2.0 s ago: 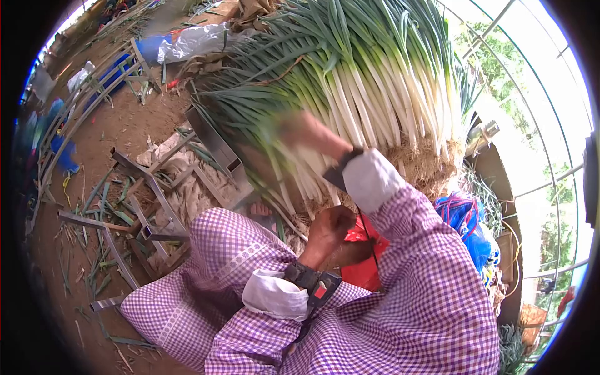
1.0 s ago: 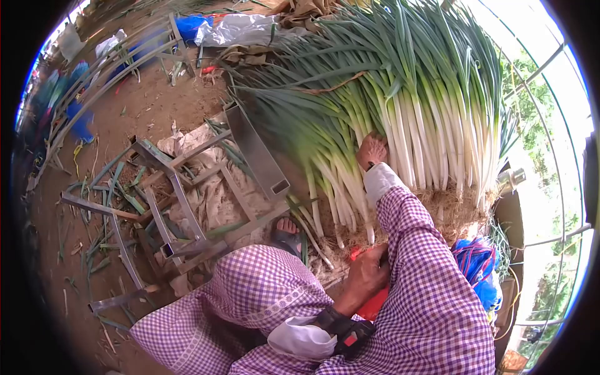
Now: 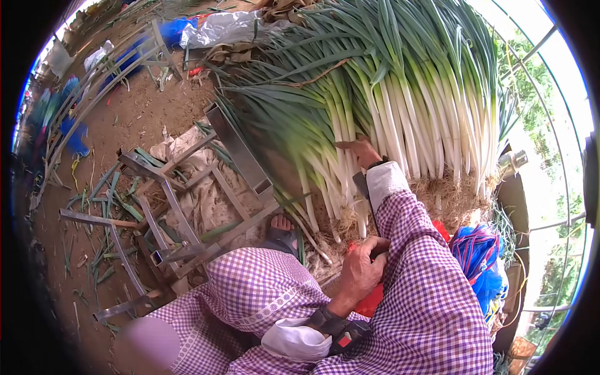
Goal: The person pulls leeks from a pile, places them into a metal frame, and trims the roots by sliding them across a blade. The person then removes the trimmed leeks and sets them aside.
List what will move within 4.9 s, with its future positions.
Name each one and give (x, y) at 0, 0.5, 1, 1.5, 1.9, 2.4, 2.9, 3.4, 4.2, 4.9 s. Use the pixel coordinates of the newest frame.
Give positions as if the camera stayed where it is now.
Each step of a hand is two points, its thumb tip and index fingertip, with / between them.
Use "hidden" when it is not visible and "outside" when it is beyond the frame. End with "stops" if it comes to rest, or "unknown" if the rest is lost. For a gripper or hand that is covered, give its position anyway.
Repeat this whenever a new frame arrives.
bunch of leeks: (345, 136) (345, 134) (357, 165) (359, 225) (361, 230) (359, 227) (349, 220) (350, 210) (348, 201) (341, 198)
left hand: (383, 254)/(384, 242) (389, 248)/(387, 240) (350, 212)/(344, 210) (361, 218)/(367, 218) (366, 221)/(370, 217) (367, 223)/(367, 215) (365, 224)/(367, 218) (372, 231)/(372, 225) (375, 229)/(370, 223) (371, 228)/(363, 224)
right hand: (335, 145)/(350, 135) (341, 145)/(346, 151) (364, 189)/(358, 192) (378, 272)/(370, 271) (391, 292)/(383, 288) (388, 282)/(383, 271) (372, 276)/(366, 271) (376, 280)/(365, 277) (386, 171)/(403, 153) (385, 153)/(389, 142)

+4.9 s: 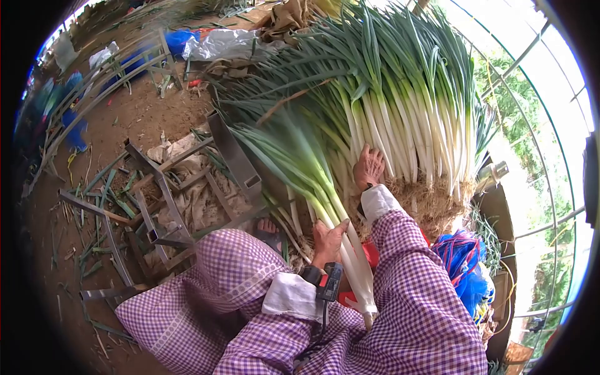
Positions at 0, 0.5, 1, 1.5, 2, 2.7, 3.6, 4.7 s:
bunch of leeks: (321, 197) (324, 199) (331, 213) (337, 221) (343, 227) (343, 223) (334, 214) (331, 208)
left hand: (347, 220)/(341, 218) (347, 218)/(342, 215) (347, 219)/(342, 216) (336, 216)/(335, 214) (341, 217)/(339, 216) (347, 227)/(345, 220) (352, 232)/(345, 217) (348, 234)/(341, 220)
right hand: (363, 160)/(366, 150) (358, 161)/(367, 148) (365, 246)/(363, 239) (371, 255)/(367, 251) (371, 269)/(366, 266) (366, 274)/(360, 273) (358, 259)/(351, 259) (349, 273)/(343, 266)

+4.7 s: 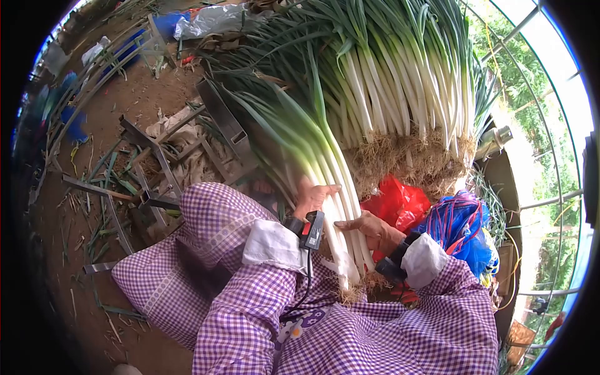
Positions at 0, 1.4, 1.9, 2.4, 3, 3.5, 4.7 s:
bunch of leeks: (317, 159) (295, 261) hidden (105, 200) (155, 180) (156, 185) (155, 202)
left hand: (336, 186)/(330, 173) (338, 298)/(334, 237) unknown
right hand: (337, 226)/(332, 219) (348, 352)/(356, 314) (60, 267)/(57, 194) (119, 190)/(114, 190) (194, 163)/(188, 158) (203, 161)/(203, 156) (210, 171)/(206, 167)

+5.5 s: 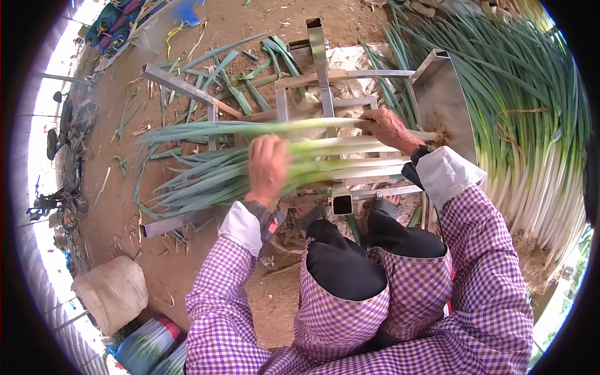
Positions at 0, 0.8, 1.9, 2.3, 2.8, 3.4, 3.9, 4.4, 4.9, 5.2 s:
bunch of leeks: (286, 164) (312, 154) (328, 163) (336, 163) (336, 161) (328, 162) stops
left hand: (291, 157)/(286, 141) (288, 142)/(280, 127) (296, 157)/(289, 141) (305, 159)/(297, 141) (307, 158)/(298, 143) (311, 159)/(299, 144) (311, 159)/(300, 143) (311, 157)/(300, 143) (311, 159)/(300, 144) (307, 163)/(296, 142)
right hand: (358, 125)/(361, 127) (364, 127)/(365, 117) (365, 158)/(373, 129) (364, 160)/(371, 130) (418, 173)/(413, 159) (418, 164)/(415, 154) (429, 136)/(428, 137) (402, 143)/(396, 143) (422, 165)/(420, 159) (420, 157)/(419, 155)

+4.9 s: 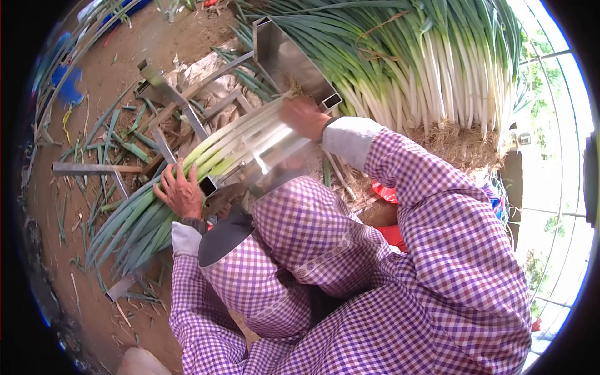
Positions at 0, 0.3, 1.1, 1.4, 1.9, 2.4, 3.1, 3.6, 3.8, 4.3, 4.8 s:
pair of leeks: hidden hidden hidden hidden hidden hidden (442, 57) (439, 55) (439, 52) (427, 47) (439, 43)
right hand: (290, 120)/(286, 117) (286, 116)/(285, 114) (262, 126)/(258, 126) (253, 154)/(250, 142) (315, 182)/(317, 179) (352, 184)/(350, 177) (446, 92)/(453, 90) (432, 83)/(440, 87) (428, 80)/(443, 79) (419, 66)/(431, 63) (434, 63)/(448, 53)

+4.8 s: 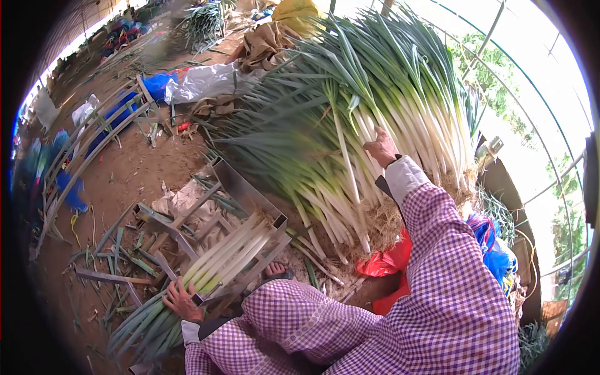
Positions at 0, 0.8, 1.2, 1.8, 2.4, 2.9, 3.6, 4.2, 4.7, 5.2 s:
bunch of leeks: (204, 277) (200, 279) (195, 283) (192, 287) (192, 294) (185, 302) (181, 296) (197, 281) stops
pair of leeks: (366, 122) (347, 221) (345, 276) (367, 249) (97, 260) (165, 280) (170, 270) (185, 253) stops
right hand: (365, 145)/(377, 127) (380, 283)/(378, 246) (425, 360)/(410, 303) unknown

